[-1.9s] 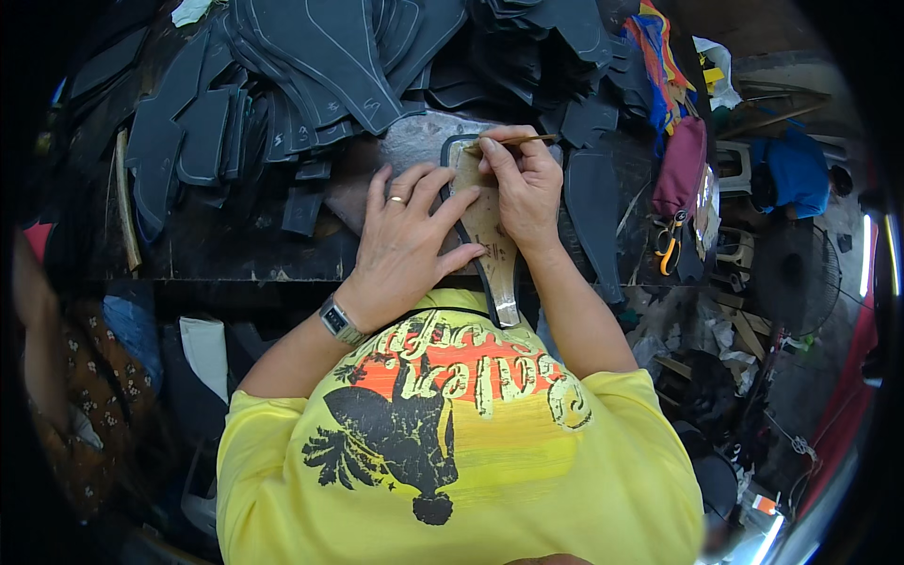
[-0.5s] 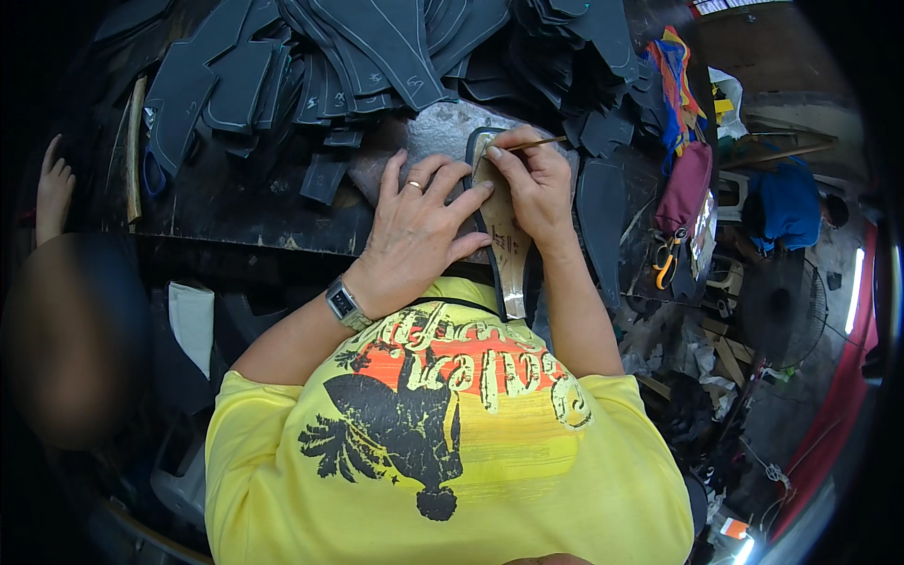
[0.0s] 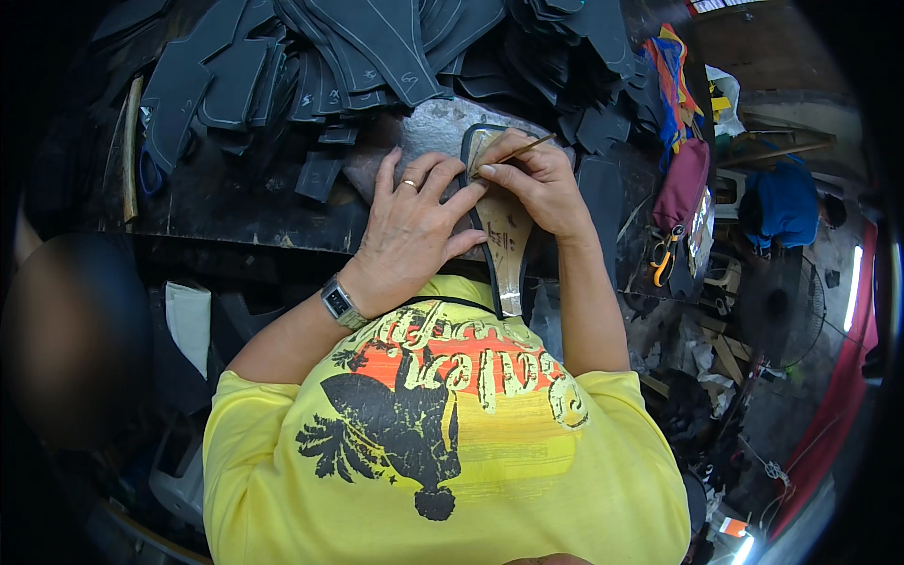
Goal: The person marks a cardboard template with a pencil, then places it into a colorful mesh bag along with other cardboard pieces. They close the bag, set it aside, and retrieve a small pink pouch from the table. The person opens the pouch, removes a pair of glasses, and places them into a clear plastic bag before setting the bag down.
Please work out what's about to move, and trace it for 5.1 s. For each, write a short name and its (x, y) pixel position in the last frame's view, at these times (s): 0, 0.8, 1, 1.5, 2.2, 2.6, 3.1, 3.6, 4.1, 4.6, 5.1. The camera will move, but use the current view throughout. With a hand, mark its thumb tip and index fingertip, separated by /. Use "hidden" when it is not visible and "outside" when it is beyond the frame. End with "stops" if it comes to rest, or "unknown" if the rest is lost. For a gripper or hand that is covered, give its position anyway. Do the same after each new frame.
thin wooden pencil: (517, 153) (547, 252) (552, 272) (605, 280) (671, 292) (674, 290) (549, 232) (567, 221) hidden hidden hidden
tapered cardboard template: (501, 220) (526, 231) (521, 231) (549, 228) (657, 257) (655, 261) (507, 222) (510, 213) (494, 213) stops
tapered black leather piece: (480, 226) (480, 226) (507, 214) (503, 156) (353, 8) stops
tapered black leather piece: (603, 205) (603, 205) (603, 205) (603, 205) (603, 205) (605, 215) (475, 229) stops
left hand: (475, 236)/(478, 187) (495, 263)/(507, 211) (494, 200)/(500, 143) (467, 95)/(469, 69) (564, 178)/(561, 147) (585, 174)/(572, 168) (447, 199)/(460, 154) (454, 210)/(464, 161) (455, 211)/(470, 171) (457, 213)/(473, 174) (465, 213)/(482, 173)
right hand: (481, 172)/(481, 169) (558, 279)/(543, 280) (544, 283)/(529, 281) (553, 266)/(557, 256) (651, 285)/(655, 260) (645, 283)/(655, 256) (525, 245)/(541, 190) (531, 238)/(534, 194) (513, 241)/(518, 196) stops

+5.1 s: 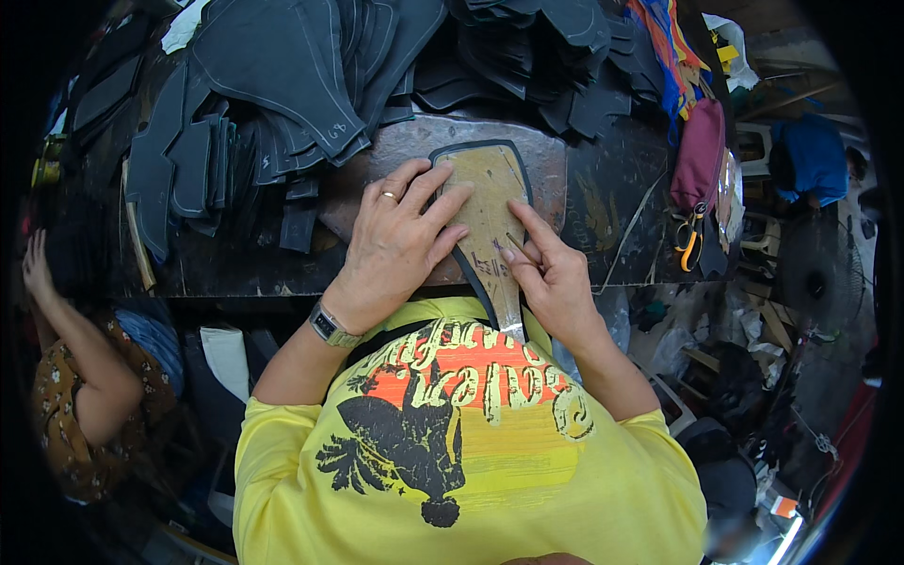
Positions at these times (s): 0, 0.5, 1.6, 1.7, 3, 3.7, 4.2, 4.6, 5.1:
thin wooden pencil: hidden (556, 219) (574, 201) (576, 198) (557, 167) (568, 139) (501, 149) (496, 157) (484, 172)
tapered cardboard template: (489, 223) (489, 225) (496, 232) (495, 229) (499, 230) (503, 230) (482, 234) (480, 236) (471, 238)
tapered black leather piece: (463, 246) (526, 231) stops
left hand: (457, 231)/(466, 187) (456, 228)/(469, 186) (484, 258)/(483, 196) (484, 260)/(486, 200) (487, 253)/(502, 202) (489, 254)/(504, 202) (458, 257)/(454, 206) (455, 254)/(451, 208) (456, 253)/(433, 148)
right hand: (510, 258)/(517, 203) (543, 235)/(535, 210) (583, 193)/(583, 186) (582, 192)/(582, 183) (536, 171)/(531, 166) (548, 140)/(539, 134) (483, 156)/(476, 150) (479, 157)/(475, 150) (465, 177)/(462, 170)

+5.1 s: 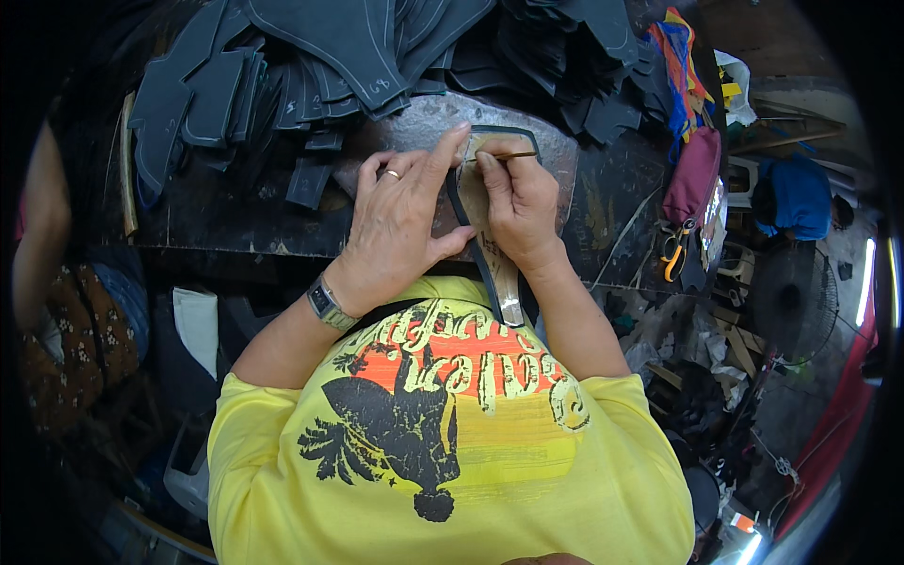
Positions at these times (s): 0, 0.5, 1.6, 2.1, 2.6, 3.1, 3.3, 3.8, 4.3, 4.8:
tapered cardboard template: (482, 218) (491, 219) (515, 197) (562, 179) (734, 219) (694, 214) (692, 214) (687, 207) (689, 207) (667, 209)
tapered black leather piece: (466, 226) (466, 226) (476, 216) (486, 210) (466, 210) (457, 199) (457, 197) (466, 200) (460, 195) (439, 168)
stack of cardboard templates: (713, 219) (713, 219) (713, 219) (713, 219) (713, 219) (713, 219) (713, 219) (702, 204) (702, 207) (729, 213)
left hand: (460, 232)/(463, 123) (461, 230)/(468, 121) (471, 191)/(498, 141) (442, 193)/(450, 145) (417, 174)/(424, 137) (415, 159)/(419, 118) (415, 157)/(420, 117) (420, 161)/(428, 120) (417, 157)/(424, 105) (409, 124)/(403, 70)
right hand: (483, 158)/(480, 152) (489, 159)/(482, 156) (558, 165)/(556, 153) (581, 180)/(578, 177) (743, 231)/(739, 232) (706, 222)/(709, 235) (700, 218)/(714, 233) (688, 207)/(710, 220) (692, 207)/(695, 212) (723, 212)/(732, 211)

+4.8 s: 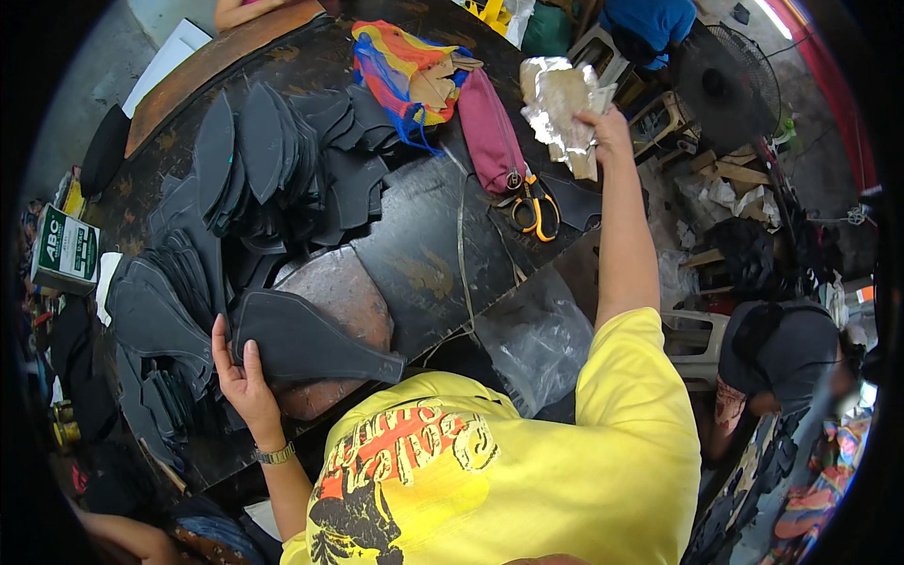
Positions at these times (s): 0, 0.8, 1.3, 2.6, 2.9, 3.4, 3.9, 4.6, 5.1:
tapered cardboard template: (515, 171) (415, 276) (483, 214) hidden hidden hidden hidden hidden hidden
tapered black leather piece: (301, 340) (151, 316) stops
stack of cardboard templates: (565, 110) (397, 268) (471, 206) (446, 88) (446, 85) (446, 83) hidden hidden hidden
colorful mesh bag: (410, 78) (410, 78) (410, 78) (413, 65) (411, 78) (401, 72) (393, 64) (396, 56) (420, 38)
left hand: (251, 341)/(224, 313) (347, 269)/(359, 241) (383, 209)/(401, 190) (439, 36)/(437, 41) (444, 36)/(422, 29) (448, 110)/(415, 99) (424, 39)/(412, 36) outside unknown
right hand: (572, 110)/(582, 97) (427, 278)/(420, 233) (498, 208)/(489, 175) (429, 58)/(422, 56) (418, 54)/(426, 63) (451, 63)/(459, 65) (431, 25)/(419, 33) (424, 72)/(423, 72) (478, 19)/(459, 34)

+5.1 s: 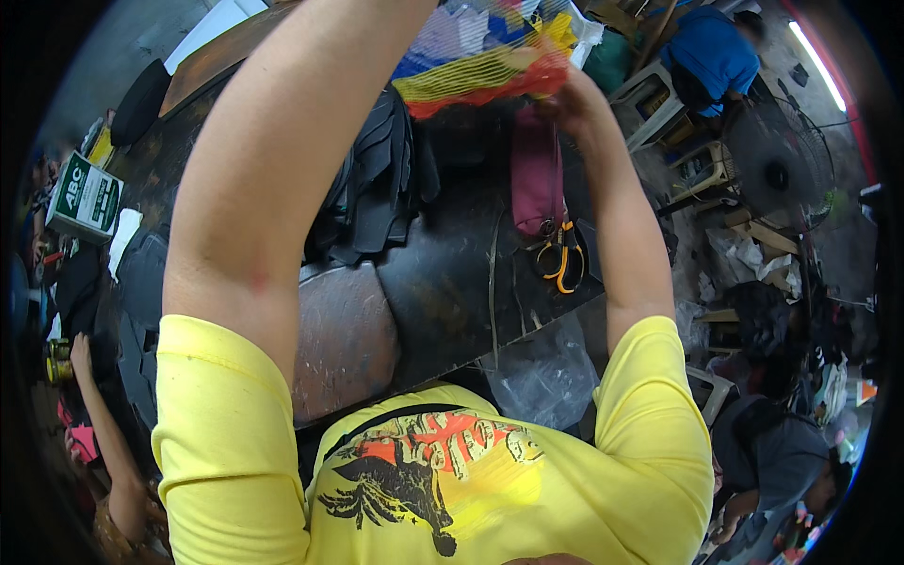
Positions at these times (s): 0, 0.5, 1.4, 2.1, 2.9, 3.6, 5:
thin wooden pencil: hidden hidden (447, 243) (456, 260) stops
colorful mesh bag: (480, 56) (429, 310) (287, 387) (251, 434) (255, 424) (211, 453) (259, 402)
right hand: (544, 43)/(521, 55) (565, 295)/(549, 265) (459, 252)/(448, 237) (398, 408)/(391, 392) (415, 346)/(404, 341) (323, 399)/(316, 393) (399, 365)/(410, 343)

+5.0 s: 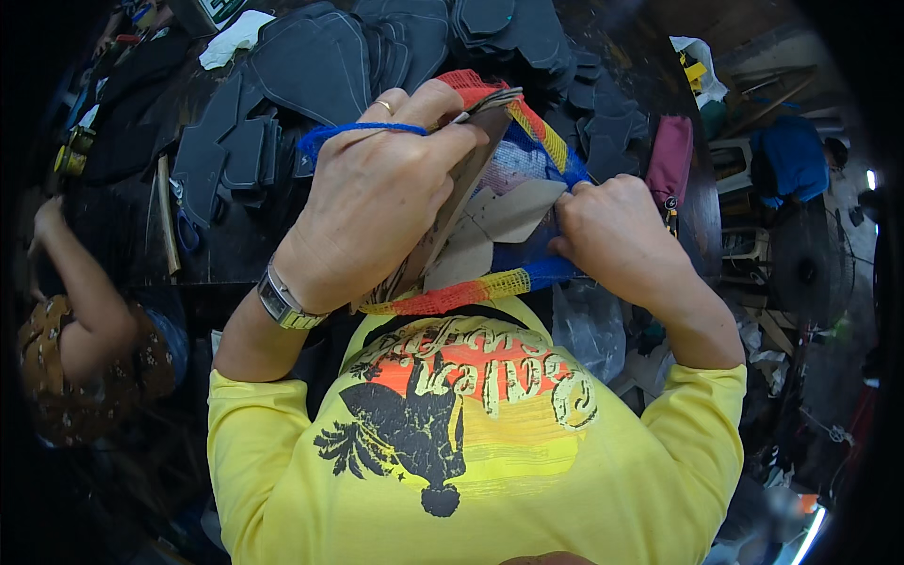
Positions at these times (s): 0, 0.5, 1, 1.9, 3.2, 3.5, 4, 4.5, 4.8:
colorful mesh bag: (473, 198) (493, 204) (518, 207) (689, 284) (469, 268) (526, 249) (488, 205) (513, 225) (513, 245)
left hand: (432, 168)/(473, 138) (453, 165)/(494, 146) (489, 175)/(530, 167) (256, 159)/outside (450, 356)/(512, 287) (480, 298)/(532, 234) (439, 194)/(442, 161) (462, 229)/(450, 165) (436, 254)/(391, 209)
right hand: (557, 246)/(580, 230) (572, 234)/(579, 232) (658, 175)/(646, 172) (804, 365)/(831, 324) (581, 397)/(561, 368) (626, 256)/(624, 218) (530, 103)/(520, 81) (567, 180)/(547, 153) (613, 373)/(609, 348)

